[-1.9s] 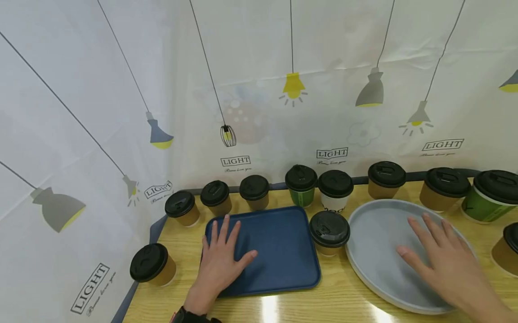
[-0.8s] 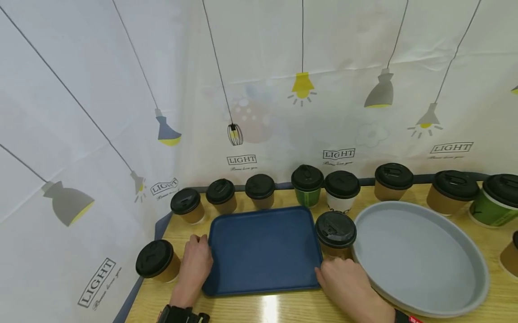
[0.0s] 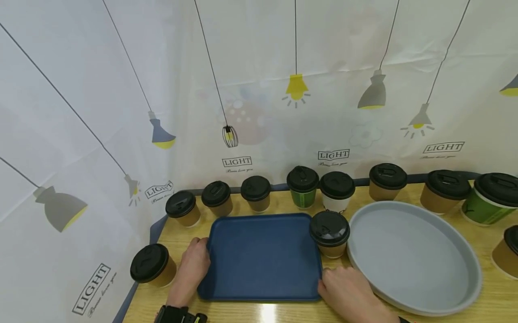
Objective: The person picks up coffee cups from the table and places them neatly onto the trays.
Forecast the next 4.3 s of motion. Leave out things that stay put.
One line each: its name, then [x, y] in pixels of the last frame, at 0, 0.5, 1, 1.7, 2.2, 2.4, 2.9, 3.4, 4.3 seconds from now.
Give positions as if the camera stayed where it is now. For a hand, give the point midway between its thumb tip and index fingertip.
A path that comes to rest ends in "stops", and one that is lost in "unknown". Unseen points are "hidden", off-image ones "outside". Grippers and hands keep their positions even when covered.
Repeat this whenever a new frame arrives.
blue rectangular tray: [260, 257] [261, 257] [261, 257] [261, 257] [269, 257] [272, 258] stops
round gray tray: [414, 257] [413, 256] [428, 257] [445, 256] stops
brown coffee cup with black lid: [153, 266] [153, 266] [153, 266] [153, 266] [153, 266] [153, 266] [153, 266] [153, 266] [168, 247]
left hand: [209, 240] [210, 241] [210, 241] [210, 240] [216, 239] [220, 239] [182, 230] [154, 245] [173, 236]
right hand: [323, 281] [359, 272] [375, 279] [367, 276] [330, 275] [335, 277] stops

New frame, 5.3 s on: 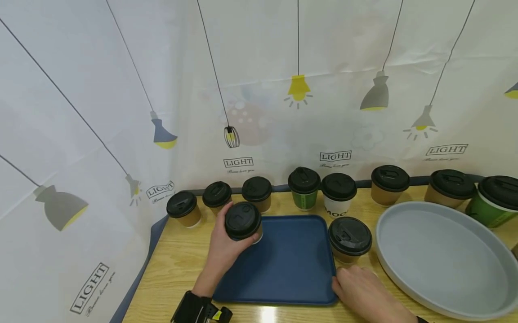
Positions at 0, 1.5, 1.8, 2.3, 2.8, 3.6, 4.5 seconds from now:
brown coffee cup with black lid: [244, 223] [305, 221] stops
left hand: [247, 214] [304, 213] [305, 216] [289, 217] [230, 208] [184, 207] [189, 204]

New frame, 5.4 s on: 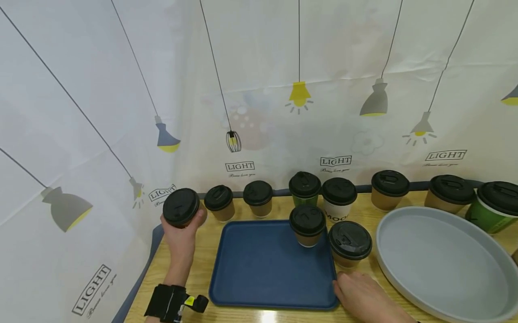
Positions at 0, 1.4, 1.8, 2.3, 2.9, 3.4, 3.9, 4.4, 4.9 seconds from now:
brown coffee cup with black lid: [183, 210] [270, 223] [273, 224] [271, 226] [272, 226] [275, 229] stops
left hand: [191, 205] [270, 219] [274, 220] [272, 222] [269, 222] [241, 218] [224, 211] [215, 200] [219, 195]

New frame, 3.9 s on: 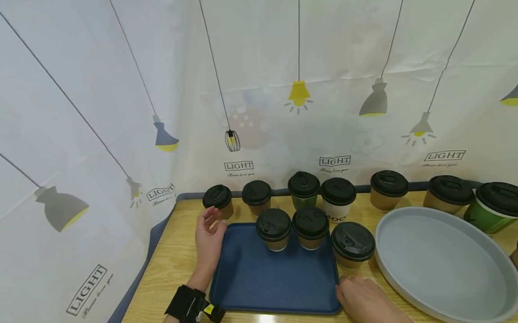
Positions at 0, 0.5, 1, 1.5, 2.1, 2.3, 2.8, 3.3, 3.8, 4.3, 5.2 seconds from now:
brown coffee cup with black lid: [219, 202] [219, 202] [218, 202] [218, 201] [212, 202] [212, 202] [232, 207] [260, 225] [292, 257] [306, 270] [315, 279]
left hand: [222, 211] [214, 199] [218, 195] [221, 195] [215, 195] [216, 195] [234, 200] [261, 215] [290, 244] [304, 258] [313, 267]

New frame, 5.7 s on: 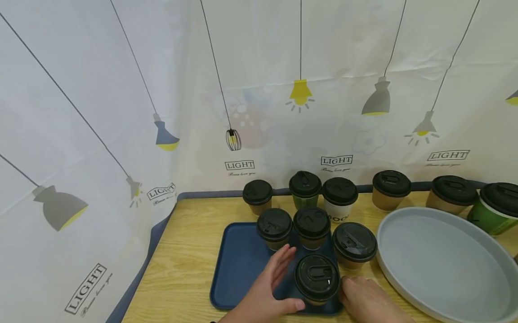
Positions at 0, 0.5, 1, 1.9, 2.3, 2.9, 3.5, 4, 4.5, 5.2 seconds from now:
blue rectangular tray: [277, 267] [277, 267] [277, 267] [277, 267] [277, 267] [277, 267] [277, 267] [277, 267] [276, 268] [257, 255]
brown coffee cup with black lid: [312, 228] [312, 228] [312, 228] [312, 228] [312, 228] [312, 228] [312, 228] [312, 228] [312, 228] [288, 218]
brown coffee cup with black lid: [275, 230] [275, 230] [275, 230] [275, 230] [275, 230] [275, 230] [275, 230] [275, 230] [275, 230] [255, 222]
brown coffee cup with black lid: [317, 280] [317, 280] [317, 280] [317, 280] [317, 280] [317, 280] [317, 280] [317, 280] [317, 280] [293, 264]
brown coffee cup with black lid: [258, 196] [258, 196] [258, 196] [258, 195] [247, 194] [234, 210] [237, 227] [237, 229] [238, 229] [220, 224]
left hand: [292, 258] [246, 210] [247, 192] [259, 194] [251, 191] [239, 205] [240, 223] [240, 224] [222, 243] [207, 246]
right hand: [338, 291] [338, 291] [338, 292] [338, 293] [338, 294] [338, 293] [338, 293] [337, 292] [337, 292] [319, 270]

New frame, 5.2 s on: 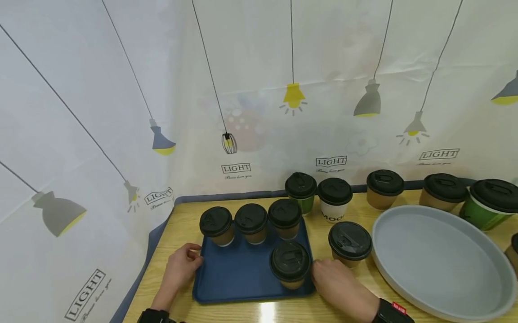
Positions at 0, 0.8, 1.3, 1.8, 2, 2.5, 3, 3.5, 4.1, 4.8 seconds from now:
blue rectangular tray: [255, 257] [261, 254] [260, 256] [273, 267] [281, 269] [282, 270] [267, 268] stops
brown coffee cup with black lid: [285, 219] [291, 217] [292, 220] [307, 227] [315, 229] [315, 230] [300, 227] stops
brown coffee cup with black lid: [252, 223] [257, 222] [259, 224] [271, 231] [278, 232] [278, 233] [265, 231] stops
brown coffee cup with black lid: [291, 265] [296, 262] [297, 266] [313, 278] [323, 281] [325, 283] [308, 276] stops
brown coffee cup with black lid: [218, 226] [223, 225] [224, 225] [234, 232] [241, 233] [242, 234] [229, 233] stops
left hand: [205, 249] [210, 247] [211, 247] [221, 256] [226, 258] [227, 259] [216, 258] stops
right hand: [315, 270] [323, 279] [321, 281] [338, 296] [347, 299] [349, 301] [333, 292] [365, 246] [347, 237] [348, 235]

